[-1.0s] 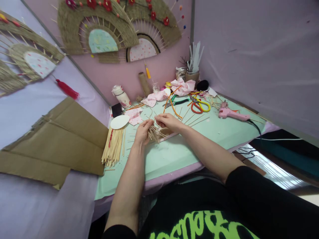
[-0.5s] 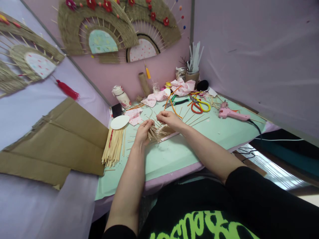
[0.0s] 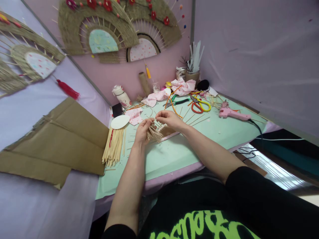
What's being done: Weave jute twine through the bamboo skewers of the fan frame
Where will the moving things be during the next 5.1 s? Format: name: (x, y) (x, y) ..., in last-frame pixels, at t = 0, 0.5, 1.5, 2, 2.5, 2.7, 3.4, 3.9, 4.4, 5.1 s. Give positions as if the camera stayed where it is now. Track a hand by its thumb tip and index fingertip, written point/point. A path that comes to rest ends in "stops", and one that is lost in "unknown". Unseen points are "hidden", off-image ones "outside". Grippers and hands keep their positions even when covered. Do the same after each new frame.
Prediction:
left hand: (151, 120)/(152, 121) (150, 120)/(149, 123) (149, 118)/(149, 123) (152, 120)/(151, 125) (151, 120)/(150, 124) (150, 119)/(150, 124) (154, 120)/(151, 122) (155, 121)/(155, 121) (158, 124)/(157, 124) (158, 125)/(158, 127)
right hand: (156, 119)/(156, 119) (160, 108)/(161, 119) (157, 117)/(157, 117) (158, 111)/(160, 118) (157, 114)/(158, 117) (156, 115)/(157, 118) (154, 121)/(154, 121) (156, 120)/(156, 118) (157, 121)/(157, 118) (159, 121)/(159, 119)

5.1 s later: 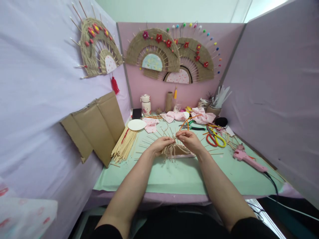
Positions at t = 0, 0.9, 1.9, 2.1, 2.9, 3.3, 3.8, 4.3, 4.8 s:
left hand: (176, 140)/(175, 142) (171, 133)/(169, 134) (174, 137)/(172, 134) (171, 133)/(168, 131) (174, 137)/(170, 134) (176, 135)/(175, 139) (176, 138)/(175, 139) (169, 131)/(166, 132) (162, 126)/(166, 131)
right hand: (179, 137)/(179, 135) (179, 136)/(179, 135) (178, 134)/(178, 135) (178, 133)/(178, 134) (181, 130)/(179, 132) (180, 131)/(176, 133) (180, 130)/(177, 133) (177, 132)/(173, 138) (174, 137)/(174, 139)

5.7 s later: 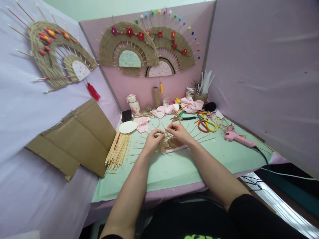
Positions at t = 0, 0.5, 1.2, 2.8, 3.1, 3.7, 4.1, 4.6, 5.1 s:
bundle of jute twine: (163, 143) (163, 142) (163, 143) (158, 143) (159, 143) (158, 142) (157, 141) (156, 141) (159, 142)
left hand: (165, 135)/(164, 134) (165, 134)/(164, 134) (165, 132)/(164, 134) (162, 131)/(161, 136) (162, 132)/(162, 136) (161, 132)/(160, 136) (158, 130)/(158, 133) (156, 129)/(158, 131) (159, 131)/(157, 135)
right hand: (166, 129)/(168, 131) (168, 125)/(173, 133) (167, 128)/(170, 131) (168, 125)/(168, 133) (168, 123)/(172, 137) (167, 126)/(172, 135) (166, 128)/(169, 132) (165, 130)/(167, 130) (167, 129)/(168, 128)

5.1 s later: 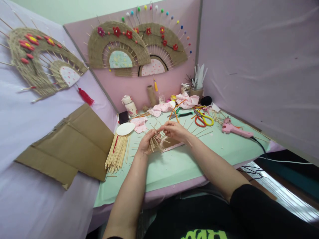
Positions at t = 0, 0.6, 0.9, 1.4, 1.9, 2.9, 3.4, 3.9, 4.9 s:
left hand: (155, 130)/(154, 134) (155, 132)/(155, 135) (159, 130)/(159, 131) (160, 130)/(159, 131) (160, 130)/(158, 131) (161, 132)/(161, 133) (156, 129)/(154, 129) (159, 131)/(157, 130) (161, 131)/(162, 133)
right hand: (163, 128)/(165, 127) (164, 129)/(162, 127) (162, 130)/(161, 127) (161, 130)/(162, 130) (160, 132)/(161, 134) (164, 126)/(164, 122) (165, 120)/(167, 131) (164, 123)/(168, 130) (164, 126)/(165, 127)

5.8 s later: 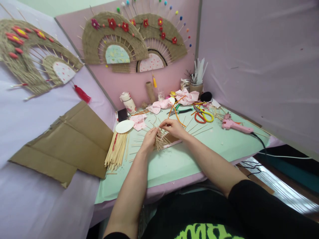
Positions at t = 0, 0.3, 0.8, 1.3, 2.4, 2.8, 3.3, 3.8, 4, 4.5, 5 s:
left hand: (160, 127)/(159, 133) (160, 131)/(157, 134) (162, 131)/(162, 134) (159, 128)/(160, 129) (157, 126)/(157, 127) (159, 128)/(158, 131) (157, 127)/(156, 131) (157, 127)/(156, 127) (157, 127)/(155, 130) (156, 127)/(157, 125) (157, 127)/(158, 124)
right hand: (162, 127)/(160, 128) (161, 127)/(160, 128) (160, 128)/(159, 127) (163, 119)/(166, 126) (162, 124)/(162, 124) (162, 124)/(163, 125) (162, 127)/(162, 125) (161, 124)/(159, 122) (161, 124)/(161, 125) (163, 118)/(161, 124) (162, 122)/(165, 128)

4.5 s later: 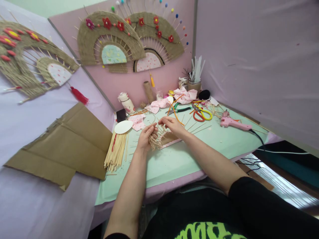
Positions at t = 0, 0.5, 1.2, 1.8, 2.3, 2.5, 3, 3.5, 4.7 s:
right hand: (161, 118)/(159, 123) (160, 121)/(164, 128) (159, 125)/(162, 125) (160, 121)/(161, 122) (158, 126)/(158, 126) (159, 126)/(159, 125) (158, 128)/(158, 128) (160, 124)/(159, 125) (160, 123)/(161, 125)

